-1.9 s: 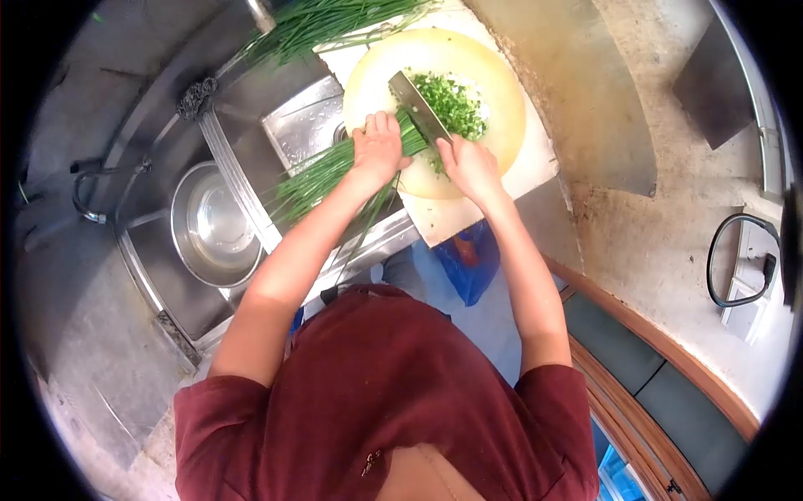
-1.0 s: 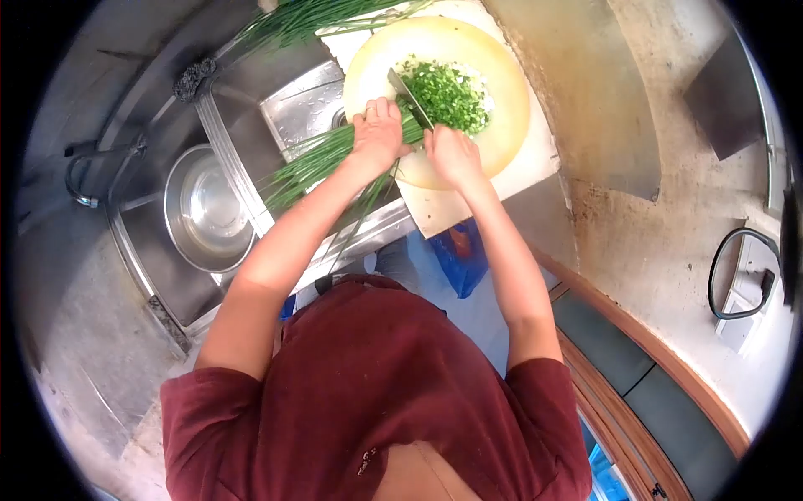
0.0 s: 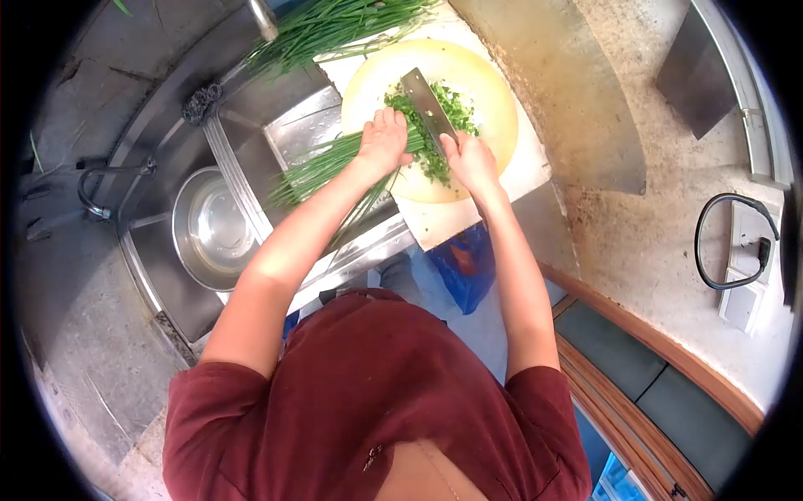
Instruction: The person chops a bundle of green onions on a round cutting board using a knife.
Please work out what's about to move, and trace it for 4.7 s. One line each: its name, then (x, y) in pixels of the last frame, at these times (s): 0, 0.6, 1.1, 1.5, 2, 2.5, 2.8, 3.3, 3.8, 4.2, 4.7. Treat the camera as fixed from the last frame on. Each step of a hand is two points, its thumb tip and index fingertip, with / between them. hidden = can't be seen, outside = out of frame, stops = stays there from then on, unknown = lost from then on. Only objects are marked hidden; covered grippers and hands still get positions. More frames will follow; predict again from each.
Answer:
steel cleaver knife: (429, 106) (428, 120) (403, 107) (412, 128) (411, 131) (412, 135) (398, 117) (402, 132) (458, 115) (468, 122) (430, 145)
bundle of green onions: (348, 158) (345, 161) (344, 163) (344, 163) (344, 163) (345, 164) (341, 165) (342, 167) (340, 171) (336, 173) (333, 157)
left hand: (403, 157)/(397, 119) (406, 161)/(385, 119) (404, 160)/(386, 123) (404, 159)/(387, 120) (404, 158)/(385, 120) (403, 165)/(383, 118) (398, 168)/(382, 123) (396, 166)/(380, 123) (389, 165)/(377, 124) (383, 166)/(380, 130) (359, 127)/(357, 104)
right hand: (445, 136)/(453, 149) (446, 158)/(455, 170) (419, 136)/(428, 151) (427, 158)/(436, 170) (424, 162)/(434, 174) (431, 166)/(442, 177) (418, 147)/(427, 160) (419, 164)/(429, 177) (470, 147)/(470, 158) (478, 154)/(476, 164) (448, 178)/(451, 187)

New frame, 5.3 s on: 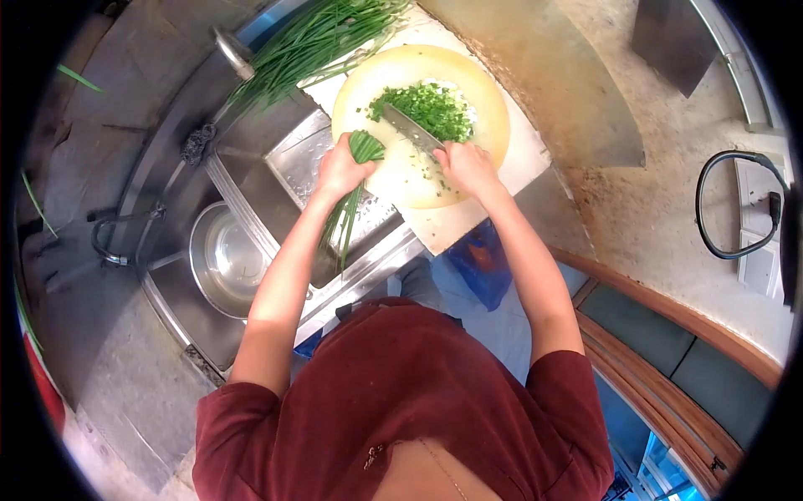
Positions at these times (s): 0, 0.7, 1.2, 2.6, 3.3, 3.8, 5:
steel cleaver knife: (413, 130) (417, 133) (400, 117) (393, 115) (403, 129) (392, 129) (378, 126)
left hand: (373, 165)/(356, 137) (401, 160)/(382, 132) (404, 165)/(385, 135) (405, 168)/(379, 132) (403, 164)/(379, 132) (400, 171)/(374, 141) (398, 171)/(373, 146)
right hand: (438, 154)/(446, 158) (441, 164)/(452, 170) (423, 145)/(434, 155) (416, 139)/(428, 150) (429, 158)/(441, 167) (413, 155)/(426, 163) (401, 152)/(415, 161)

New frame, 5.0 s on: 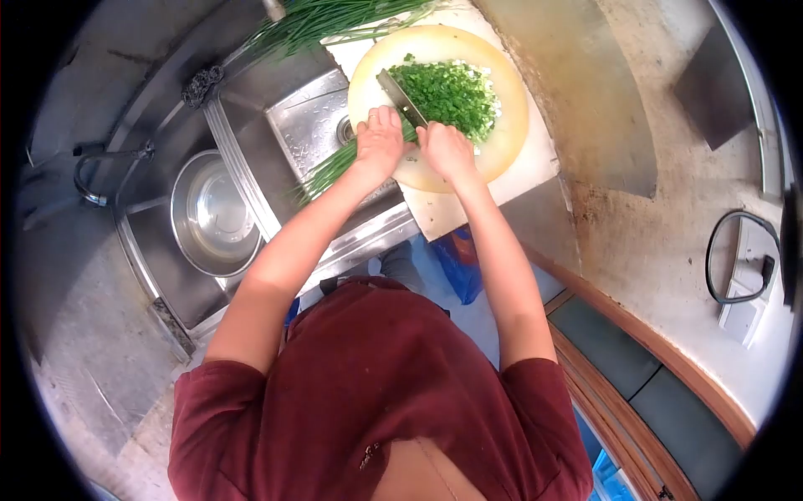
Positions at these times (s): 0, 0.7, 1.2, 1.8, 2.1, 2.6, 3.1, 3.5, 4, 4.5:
steel cleaver knife: (401, 99) (413, 113) (416, 120) (400, 101) (417, 96) (429, 116) (423, 108) (415, 100) (410, 101) (404, 108)
right hand: (420, 130)/(431, 142) (432, 142)/(442, 153) (432, 150)/(444, 162) (418, 132)/(430, 142) (436, 127)/(444, 139) (449, 149)/(460, 158) (445, 141)/(454, 152) (436, 129)/(445, 140) (430, 128)/(440, 139) (425, 143)/(435, 153)

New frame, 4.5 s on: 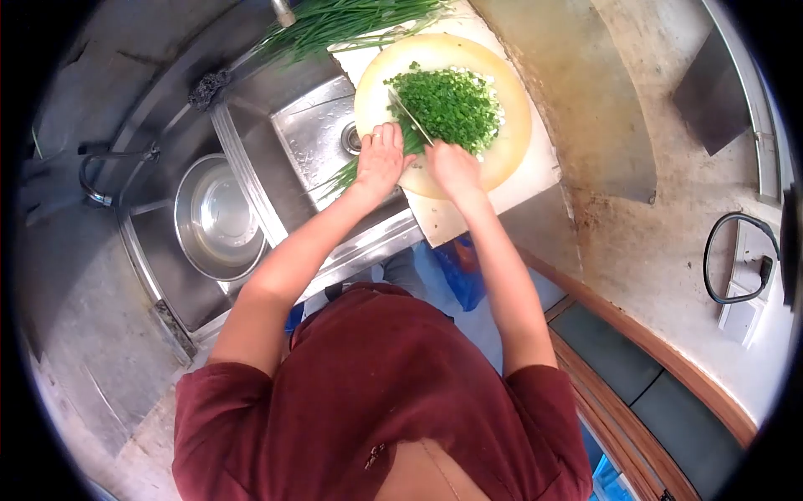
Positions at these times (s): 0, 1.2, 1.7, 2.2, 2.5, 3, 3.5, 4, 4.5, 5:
steel cleaver knife: (410, 115) (412, 108) (403, 109) (426, 132) (409, 107) (405, 107) (402, 109) (423, 128) (407, 106) (412, 132)
left hand: (411, 160)/(393, 123) (410, 155)/(394, 124) (410, 157)/(394, 124) (412, 155)/(394, 119) (409, 158)/(396, 124) (410, 155)/(396, 123) (409, 153)/(395, 123) (414, 151)/(397, 119) (407, 141)/(407, 135) (403, 137)/(399, 133)
right hand: (430, 150)/(440, 160) (432, 135)/(441, 147) (420, 135)/(432, 149) (442, 166)/(453, 178) (428, 134)/(436, 147) (422, 136)/(431, 150) (416, 138)/(427, 149) (438, 161)/(448, 174) (424, 141)/(434, 152) (439, 162)/(444, 172)

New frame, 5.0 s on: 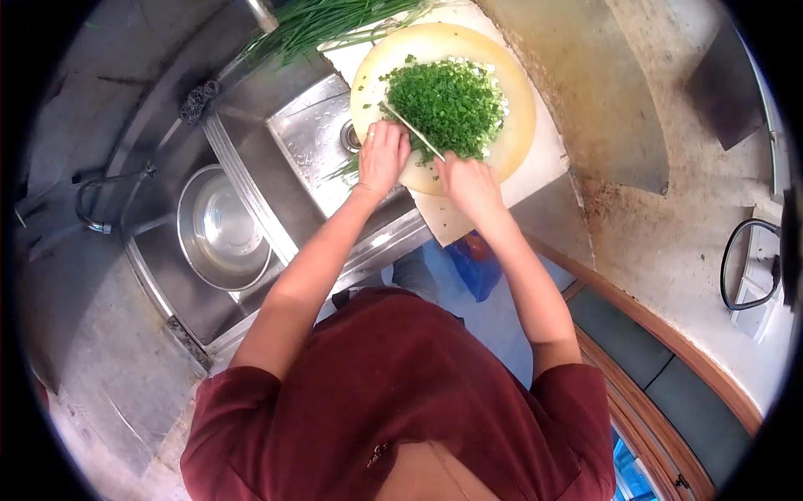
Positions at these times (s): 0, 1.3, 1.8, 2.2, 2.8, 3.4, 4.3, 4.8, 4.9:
steel cleaver knife: (413, 132) (397, 111) (406, 119) (467, 111) (421, 144) (405, 133) (402, 142) (391, 131) (391, 120)
bundle of green onions: (355, 164) (395, 153) (402, 146) (357, 162) (350, 167) (351, 170) (350, 168) (399, 153) (400, 141)
left hand: (404, 136)/(400, 132) (404, 156)/(403, 143) (406, 155)/(400, 143) (416, 150)/(412, 136) (411, 150)/(408, 141) (409, 149)/(405, 143) (405, 152)/(402, 146) stops
right hand: (444, 161)/(450, 171) (422, 140)/(428, 151) (432, 144)/(435, 152) (484, 147)/(489, 159) (445, 175)/(456, 183) (430, 166)/(435, 169) (430, 178)/(434, 179) (422, 172)/(424, 173) (416, 157)/(419, 157)

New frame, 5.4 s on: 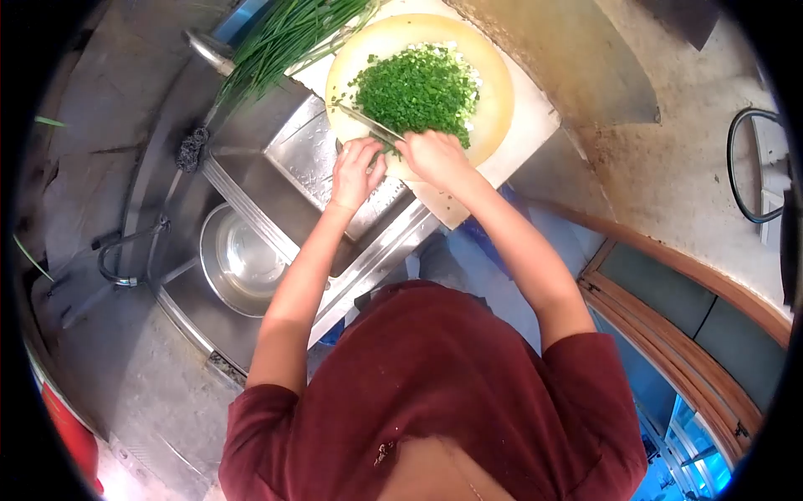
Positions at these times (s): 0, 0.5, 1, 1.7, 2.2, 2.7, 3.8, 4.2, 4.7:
steel cleaver knife: (370, 123) (384, 138) (376, 151) (369, 133) (370, 128) (360, 139) (375, 133) (372, 145) (353, 129)
right hand: (399, 144)/(412, 150) (415, 162)/(423, 164) (415, 179)/(420, 178) (407, 159)/(412, 161) (405, 150)/(413, 155) (389, 159)/(402, 162) (411, 157)/(417, 158) (402, 161)/(416, 166) (384, 147)/(395, 156)

